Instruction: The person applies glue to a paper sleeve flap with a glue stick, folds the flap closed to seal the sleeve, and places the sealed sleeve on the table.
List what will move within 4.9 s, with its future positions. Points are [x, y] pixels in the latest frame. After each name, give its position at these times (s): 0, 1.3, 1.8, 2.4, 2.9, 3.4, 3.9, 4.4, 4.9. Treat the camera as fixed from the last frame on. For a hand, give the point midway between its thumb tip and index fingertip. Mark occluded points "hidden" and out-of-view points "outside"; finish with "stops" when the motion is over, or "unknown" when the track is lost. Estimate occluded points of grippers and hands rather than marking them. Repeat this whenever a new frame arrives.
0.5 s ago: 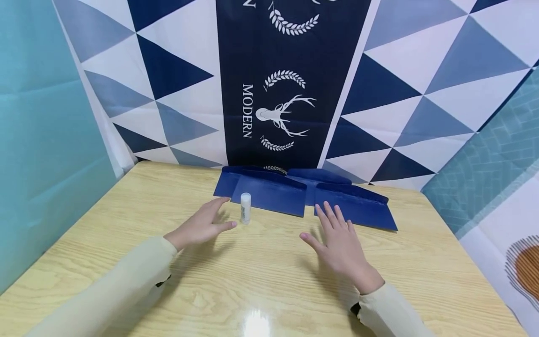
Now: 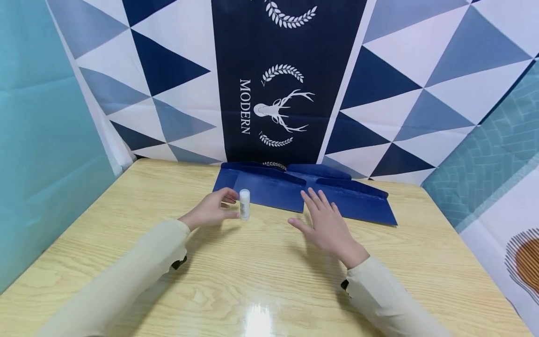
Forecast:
white glue stick: [244, 206] [243, 210] [247, 214] [253, 217] [254, 223] [254, 225] [253, 226] stops
translucent glue stick cap: [244, 195] [249, 196] [256, 201] [265, 209] [268, 217] stops
left hand: [248, 205] [253, 208] [257, 213] [262, 219] [263, 227] [263, 229] stops

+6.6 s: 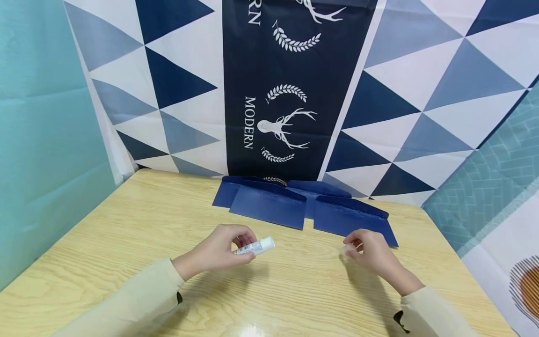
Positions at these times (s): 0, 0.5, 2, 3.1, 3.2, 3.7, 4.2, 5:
white glue stick: [254, 248] [254, 249] [266, 257] [269, 242] [269, 241] [267, 241] [269, 240] [272, 244]
left hand: [263, 252] [262, 252] [275, 259] [261, 239] [261, 238] [263, 232] [265, 234] [268, 236]
right hand: [354, 248] [355, 250] [281, 257] [283, 243] [279, 244] [276, 244] [276, 242] [280, 245]

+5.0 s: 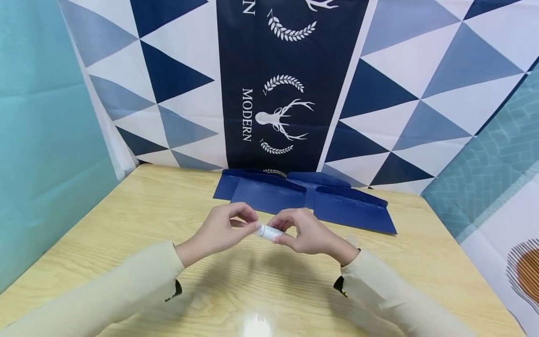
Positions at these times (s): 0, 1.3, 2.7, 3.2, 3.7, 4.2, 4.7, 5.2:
white glue stick: [271, 234] [269, 236] [268, 237] [266, 229] [273, 213] [287, 203] [292, 203] [295, 203]
left hand: [267, 226] [266, 226] [267, 227] [269, 214] [279, 191] [249, 176] [254, 177] [253, 178]
right hand: [279, 235] [276, 239] [274, 239] [272, 227] [281, 212] [297, 201] [301, 203] [305, 201]

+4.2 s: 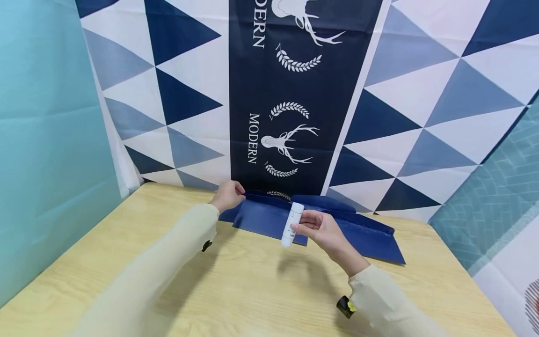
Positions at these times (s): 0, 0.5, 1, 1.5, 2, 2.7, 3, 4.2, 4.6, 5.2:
white glue stick: [291, 225] [296, 225] [299, 225] [302, 225] [291, 238] [259, 263] [245, 265] [242, 262] [247, 261] [260, 264]
blue paper envelope: [271, 218] [275, 217] [275, 221] [274, 239] [283, 287] [278, 302] [274, 301] [271, 298] stops
left hand: [253, 196] [258, 196] [257, 197] [252, 214] [254, 254] [245, 273] stops
right hand: [302, 223] [305, 225] [309, 224] [312, 222] [301, 234] [266, 255] [251, 260] [248, 261] [253, 260] [265, 263]

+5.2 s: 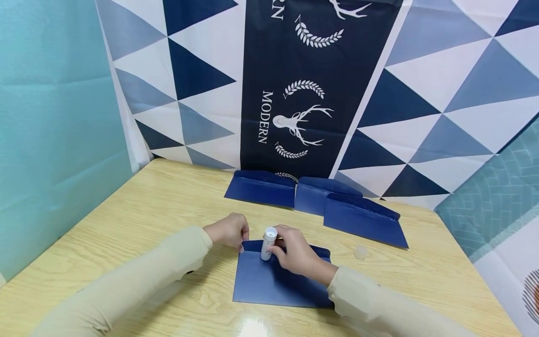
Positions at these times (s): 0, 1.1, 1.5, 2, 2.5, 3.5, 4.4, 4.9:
white glue stick: [269, 244] [309, 246] [323, 248] [324, 237] [272, 236] [271, 245] [305, 246] [320, 246]
right hand: [274, 244] [317, 245] [331, 246] [329, 235] [278, 236] [277, 244] [312, 245] [327, 245]

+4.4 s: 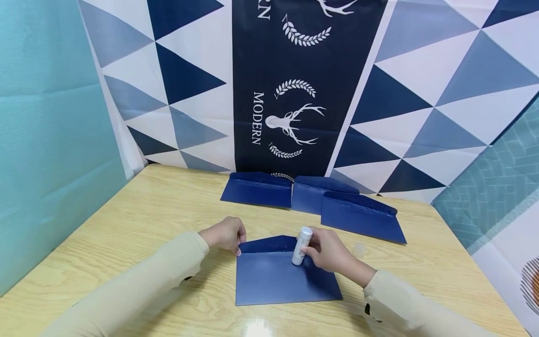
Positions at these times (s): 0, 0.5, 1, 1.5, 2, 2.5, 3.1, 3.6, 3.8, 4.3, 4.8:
white glue stick: [302, 246] [316, 246] [323, 245] [295, 236] [248, 248] [248, 247] [263, 245] [283, 246] [289, 245] [303, 245] [313, 247]
right hand: [308, 245] [324, 244] [329, 244] [303, 236] [254, 249] [254, 247] [270, 246] [291, 245] [296, 245] [310, 245] [322, 247]

